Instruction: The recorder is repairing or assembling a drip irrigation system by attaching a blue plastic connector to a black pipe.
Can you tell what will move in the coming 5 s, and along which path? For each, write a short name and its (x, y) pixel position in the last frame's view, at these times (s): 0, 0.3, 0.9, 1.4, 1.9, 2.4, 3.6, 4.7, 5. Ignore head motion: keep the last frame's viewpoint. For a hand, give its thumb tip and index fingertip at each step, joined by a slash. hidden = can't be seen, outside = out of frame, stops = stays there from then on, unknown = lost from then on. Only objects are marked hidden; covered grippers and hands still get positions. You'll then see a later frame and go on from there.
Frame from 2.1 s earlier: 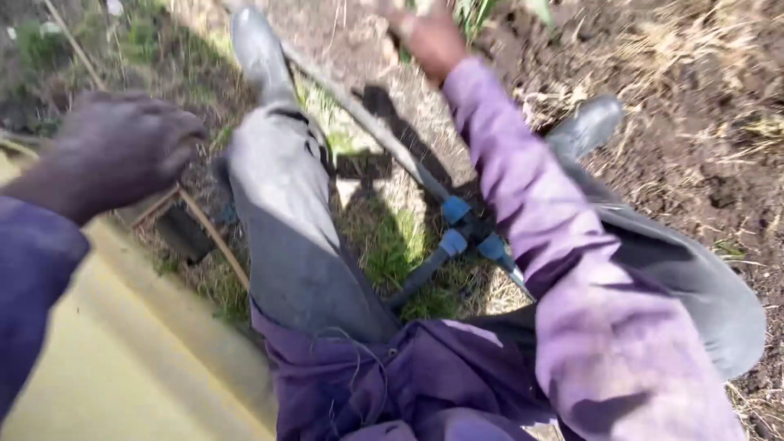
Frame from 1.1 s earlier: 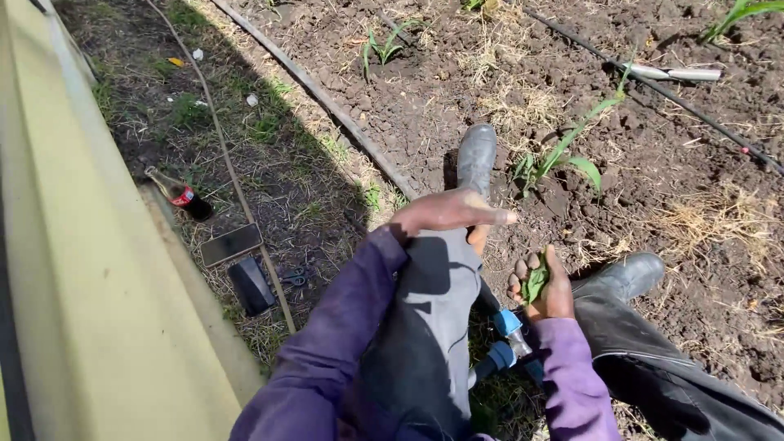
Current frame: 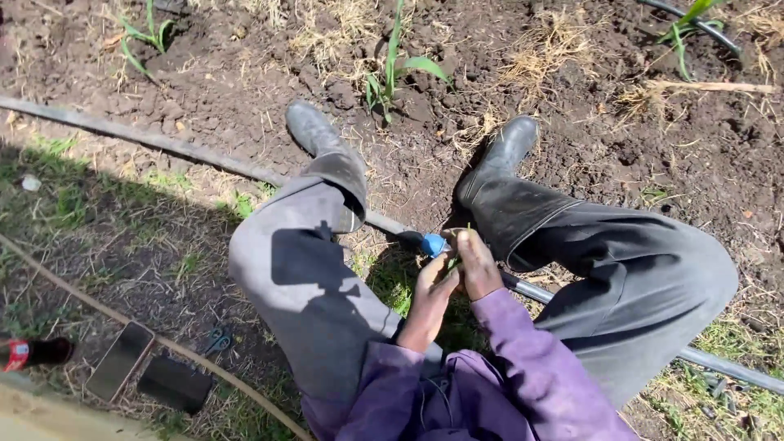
bunch of green leaves: (453, 261) (452, 255) (441, 251) (438, 256) (439, 254) (445, 254) (446, 261) (459, 271) (466, 271)
left hand: (463, 271)/(464, 251) (451, 257)/(457, 252) (436, 257)/(444, 254) (433, 255)/(442, 254) (437, 258)/(440, 249) (440, 261)/(438, 245) (425, 253)/(436, 250) (454, 276)/(443, 263) (452, 286)/(448, 285)
right hand: (472, 232)/(454, 233) (474, 236)/(453, 239) (450, 253)/(452, 251) (447, 255)/(451, 257) (445, 259)/(453, 256) (455, 252)/(457, 251) (457, 258)/(462, 248) (449, 261)/(458, 255) (448, 261)/(458, 277)

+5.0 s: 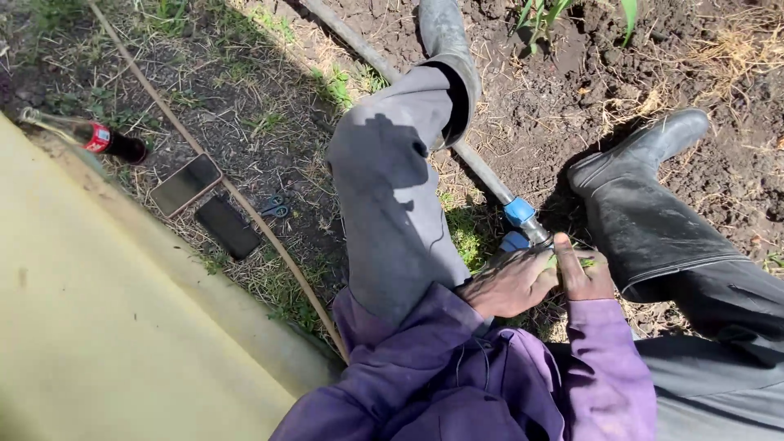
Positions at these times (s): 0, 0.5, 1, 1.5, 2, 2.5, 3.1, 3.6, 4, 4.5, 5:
bunch of green leaves: (566, 261) (542, 245) (498, 235) (560, 239) (555, 241) hidden hidden (528, 242) (548, 236) hidden hidden
left hand: (547, 270)/(540, 266) (535, 257)/(547, 251) (504, 217)/(519, 233) (559, 241)/(561, 212) (557, 238)/(559, 230) (555, 241)/(552, 234) (542, 235)/(534, 235) (541, 230)/(540, 236) (539, 254)/(548, 232) (530, 232)/(526, 224) (544, 248)/(542, 228)
right hand: (549, 241)/(546, 260) (574, 231)/(554, 260) (496, 254)/(502, 245) (546, 241)/(551, 232) (567, 235)/(555, 231) (567, 230)/(544, 252) (552, 227)/(533, 244) (555, 227)/(538, 255) (575, 232)/(549, 256) (558, 234)/(544, 243) (558, 229)/(540, 243)

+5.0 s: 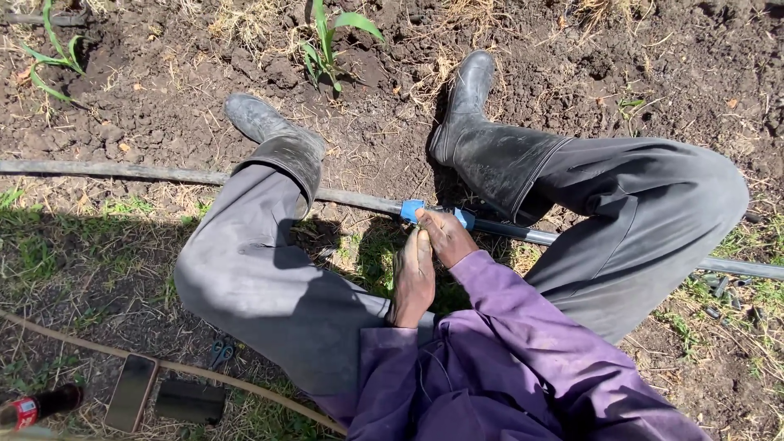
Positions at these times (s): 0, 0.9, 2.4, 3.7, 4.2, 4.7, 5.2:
left hand: (421, 239)/(414, 222) (416, 234)/(416, 227) (415, 247)/(408, 221) (415, 240)/(415, 234) (425, 253)/(421, 238) (419, 238)/(419, 238) (432, 249)/(423, 219)
right hand: (418, 219)/(421, 235) (422, 215)/(433, 232) (419, 224)/(418, 240) (424, 246)/(423, 231) (419, 232)/(429, 239) (424, 229)/(429, 221) (427, 224)/(419, 232)

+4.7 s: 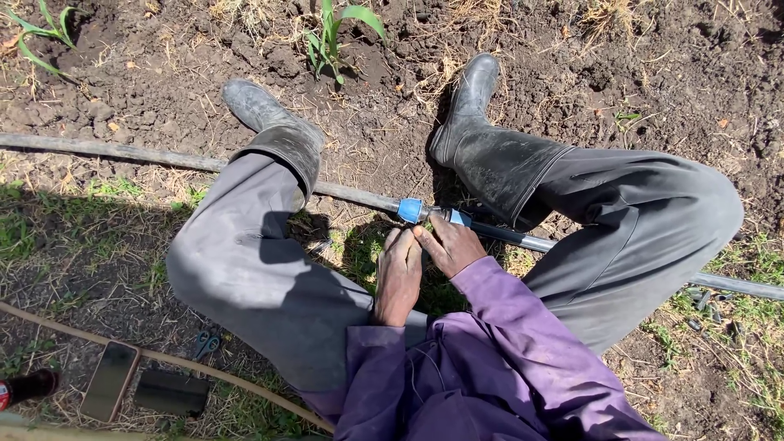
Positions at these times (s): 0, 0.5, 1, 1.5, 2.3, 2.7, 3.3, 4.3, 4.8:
bunch of green leaves: hidden hidden hidden hidden hidden hidden (405, 229) (425, 229) (428, 230)
left hand: (417, 240)/(416, 239) (429, 251)/(422, 220) (431, 240)/(433, 230) (422, 238)/(421, 224) (419, 240)/(417, 230) (425, 240)/(421, 223) (404, 237)/(402, 226) (421, 237)/(421, 230) (425, 240)/(420, 234)
right hand: (422, 231)/(427, 223) (426, 226)/(416, 234) (447, 215)/(422, 245) (425, 229)/(412, 241) (439, 214)/(423, 225) (457, 198)/(416, 227) (427, 222)/(428, 234) (422, 226)/(437, 217) (425, 230)/(438, 218)

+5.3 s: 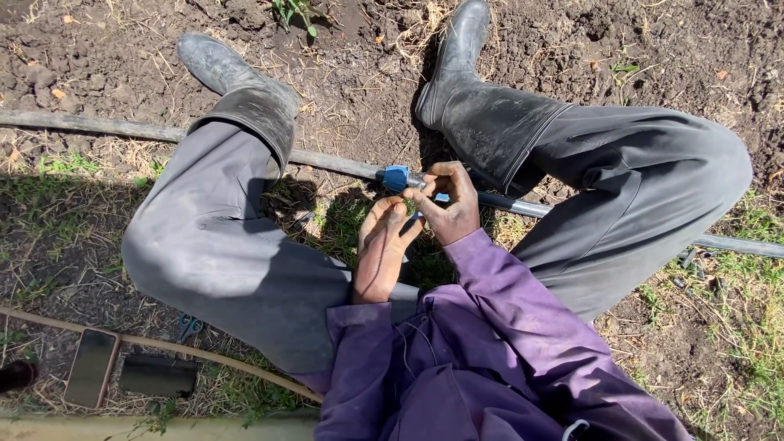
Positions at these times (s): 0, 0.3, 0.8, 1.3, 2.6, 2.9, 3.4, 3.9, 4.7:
left hand: (397, 208)/(402, 204) (402, 209)/(404, 204) (418, 216)/(411, 202) (401, 212)/(406, 201) (400, 207)/(400, 204) (394, 205)/(398, 202) (405, 206)/(407, 188) (411, 206)/(414, 191) (396, 203)/(402, 190)

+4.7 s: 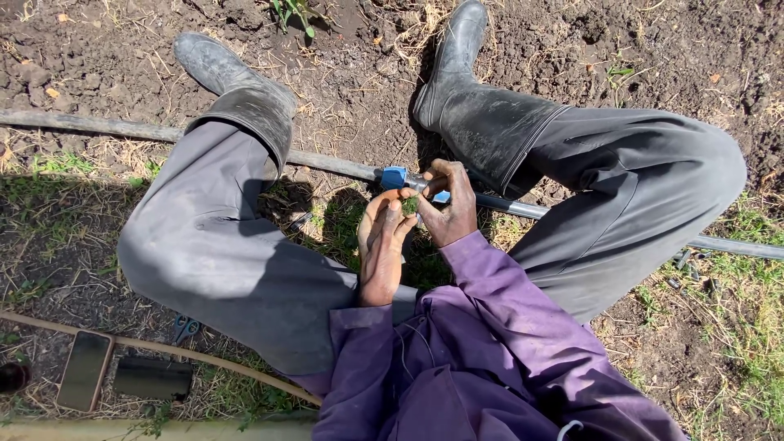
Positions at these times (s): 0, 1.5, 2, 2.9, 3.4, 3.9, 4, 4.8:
left hand: (396, 205)/(402, 192) (409, 210)/(406, 199) (413, 208)/(408, 196) (392, 202)/(393, 194) (400, 209)/(401, 200) (418, 214)/(413, 199) (424, 217)/(417, 200) (400, 210)/(408, 204)
right hand: (405, 194)/(431, 166) (412, 204)/(423, 177) (410, 204)/(425, 174) (406, 199)/(421, 184) (409, 198)/(419, 190) stops

